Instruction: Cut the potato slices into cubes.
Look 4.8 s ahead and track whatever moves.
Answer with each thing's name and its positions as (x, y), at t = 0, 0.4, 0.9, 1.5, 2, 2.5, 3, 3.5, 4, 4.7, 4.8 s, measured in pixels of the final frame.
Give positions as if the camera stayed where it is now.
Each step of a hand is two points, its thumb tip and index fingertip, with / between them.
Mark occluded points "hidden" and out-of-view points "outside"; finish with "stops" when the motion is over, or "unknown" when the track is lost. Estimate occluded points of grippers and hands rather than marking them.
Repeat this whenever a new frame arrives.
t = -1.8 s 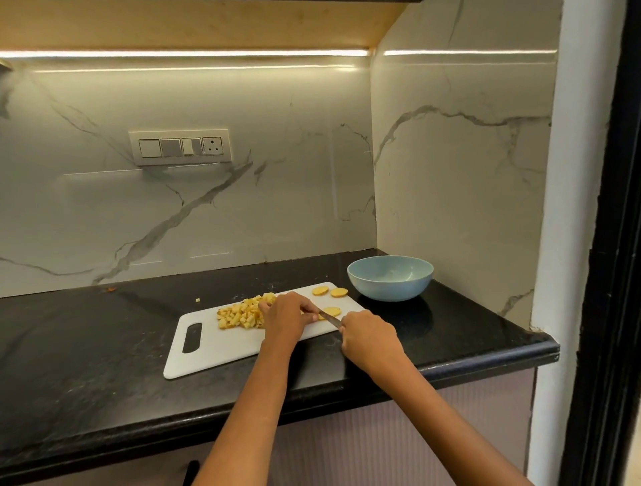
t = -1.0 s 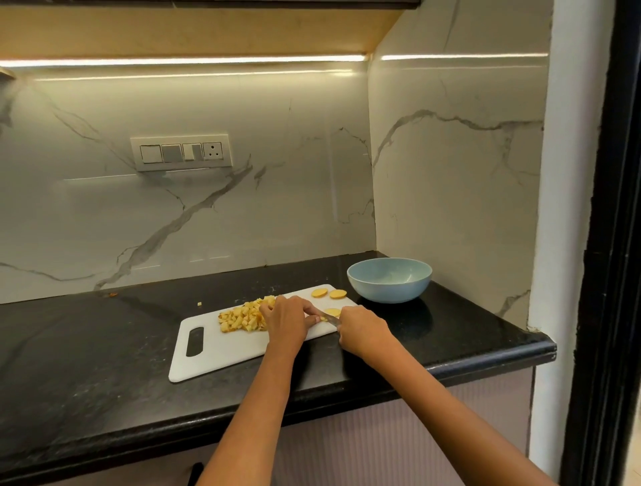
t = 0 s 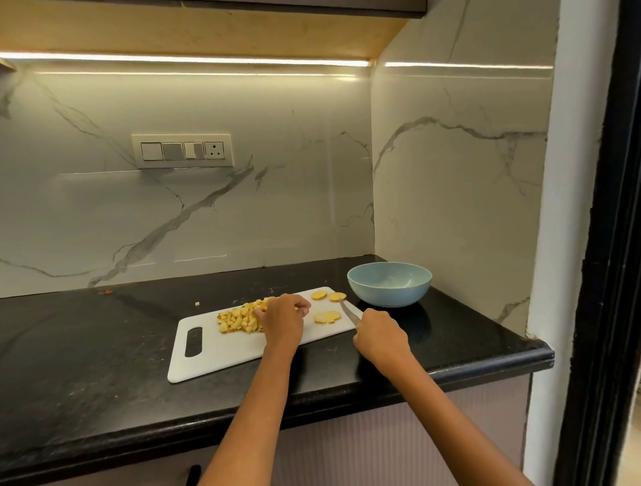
small kitchen knife: (354, 317) (339, 316) (321, 311) (312, 303) (325, 289) (331, 260) (320, 225) (319, 223) (324, 260) (337, 310) (337, 308)
potato slice: (327, 318) (327, 318) (300, 321) (303, 321) (298, 312) (297, 316) hidden hidden hidden hidden hidden
potato slice: (319, 296) (319, 296) (319, 296) (319, 296) (319, 296) (319, 296) (319, 296) (318, 305) (327, 314) stops
left hand: (300, 303)/(306, 299) (288, 304)/(293, 297) (317, 319)/(312, 313) (281, 305)/(292, 282) (320, 310)/(314, 306) (277, 289)/(287, 284) (304, 286)/(311, 279) (307, 301)/(319, 297) (325, 308)/(323, 307) stops
right hand: (357, 330)/(361, 324) (344, 327)/(347, 324) (327, 317)/(329, 323) (322, 308)/(320, 309) (335, 299)/(332, 303) (337, 271)/(336, 267) (325, 239)/(328, 227) (323, 238)/(327, 224) (333, 272)/(329, 269) (350, 320)/(348, 318) (349, 319)/(348, 317)

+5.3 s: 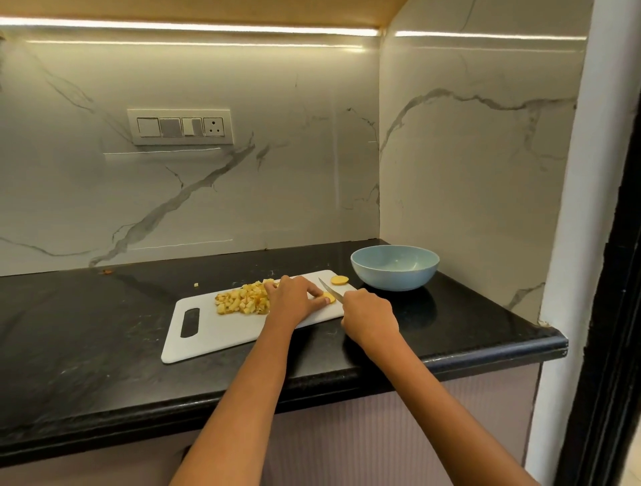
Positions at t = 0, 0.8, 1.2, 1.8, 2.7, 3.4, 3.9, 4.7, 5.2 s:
small kitchen knife: (335, 295) (344, 292) (336, 298) (333, 297) (330, 300) (343, 287) (347, 285) (339, 295) (338, 296)

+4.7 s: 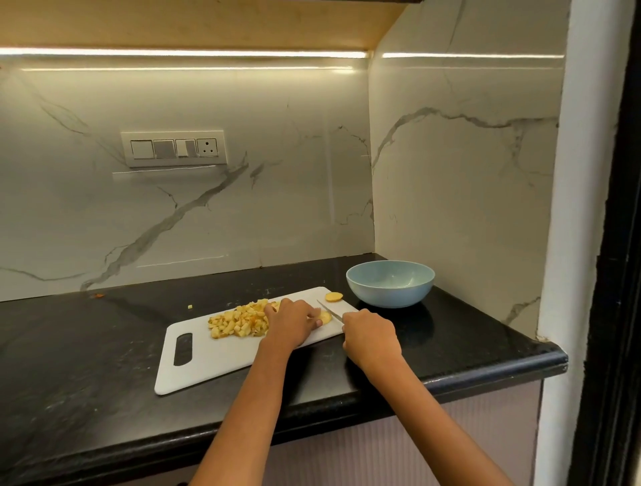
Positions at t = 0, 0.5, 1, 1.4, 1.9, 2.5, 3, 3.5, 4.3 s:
small kitchen knife: (335, 315) (335, 315) (335, 314) (334, 318) (328, 320) (330, 318) (321, 319) (333, 317) (321, 321)
right hand: (344, 328)/(344, 318) (342, 328)/(345, 324) (342, 329)/(344, 321) (338, 332)/(340, 320) (339, 331)/(333, 323) (337, 335)/(339, 325) (333, 331)/(330, 321) (340, 332)/(343, 326) (330, 334)/(330, 325)

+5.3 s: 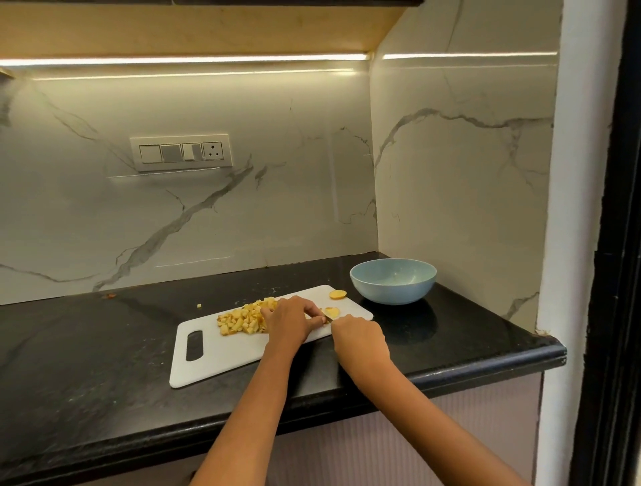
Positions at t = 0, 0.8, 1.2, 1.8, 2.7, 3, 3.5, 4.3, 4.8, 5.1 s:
small kitchen knife: (329, 319) (344, 316) (317, 316) (326, 291) (333, 269) (333, 231) (328, 221) (325, 271) (332, 302) (331, 304)
potato slice: (330, 314) (325, 314) (306, 318) (307, 319) hidden hidden hidden hidden hidden hidden
potato slice: (338, 295) (338, 295) (338, 295) (338, 295) (338, 295) (338, 295) (336, 294) (324, 307) stops
left hand: (322, 310)/(321, 312) (287, 301)/(296, 294) (281, 301)/(294, 295) (306, 317)/(300, 315) (312, 305)/(310, 306) (303, 288)/(307, 284) (340, 293)/(339, 287) (325, 307)/(317, 297) (321, 303)/(319, 301) (320, 302)/(319, 301)
right hand: (341, 330)/(337, 325) (351, 326)/(352, 321) (330, 323)/(331, 317) (334, 297)/(333, 304) (338, 279)/(336, 277) (338, 252)/(346, 234) (332, 240)/(338, 225) (332, 276)/(331, 282) (342, 314)/(342, 311) (342, 314)/(342, 308)

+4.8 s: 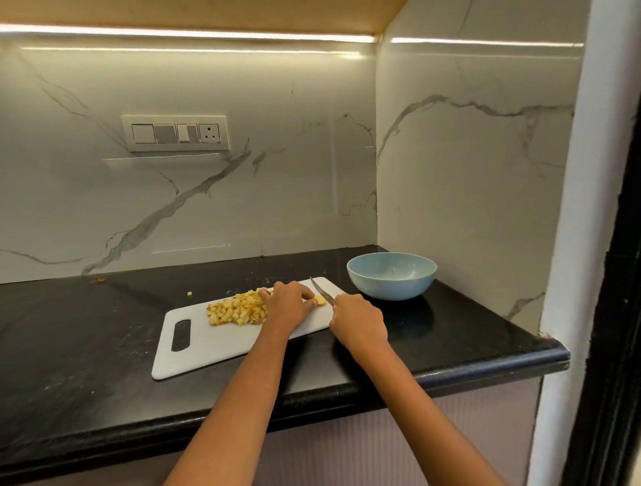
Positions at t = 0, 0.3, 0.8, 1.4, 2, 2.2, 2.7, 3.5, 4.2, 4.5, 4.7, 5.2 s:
small kitchen knife: (327, 296) (326, 298) (326, 298) (322, 298) (328, 296) (325, 300) (319, 299) (323, 299) (318, 303) (322, 302) (328, 293) (341, 290)
left hand: (316, 295)/(314, 294) (315, 295)/(313, 294) (315, 295)/(313, 294) (316, 294)/(314, 294) (310, 292)/(310, 290) (312, 292)/(312, 292) (313, 293)/(311, 293) (304, 287)/(308, 289) (308, 293)/(308, 294) (306, 291)/(310, 294) (299, 287)/(307, 289) (302, 297)/(330, 290)

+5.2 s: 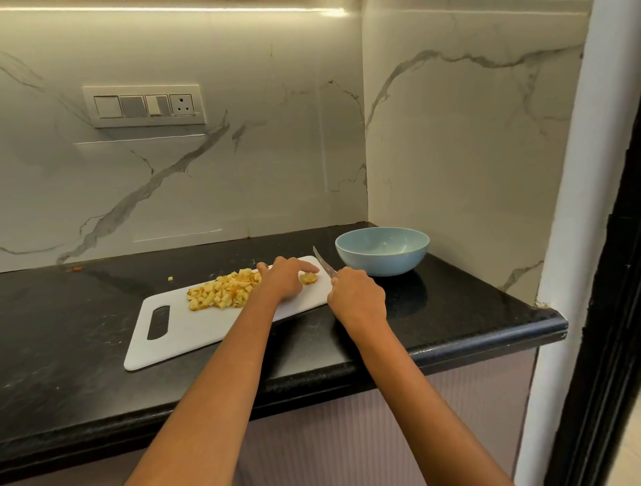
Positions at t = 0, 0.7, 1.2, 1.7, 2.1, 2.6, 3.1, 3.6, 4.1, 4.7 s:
small kitchen knife: (329, 268) (326, 275) (325, 271) (315, 278) (316, 279) (319, 276) (319, 284) (313, 283) stops
left hand: (288, 277)/(318, 269) (302, 277)/(303, 269) (305, 280)/(306, 278) (301, 276)/(300, 275) (303, 279)/(294, 271) (304, 278)/(299, 276) (302, 279)/(298, 276) (302, 279)/(299, 276) (302, 280)/(299, 278) (297, 278)/(296, 275)
right hand: (335, 282)/(338, 279) (337, 288)/(338, 282) (336, 290)/(337, 285) (329, 291)/(327, 284) (329, 291)/(329, 284) (330, 293)/(332, 285) (327, 300)/(330, 291) (324, 296)/(323, 287) (325, 291)/(323, 284) (321, 298)/(322, 288)

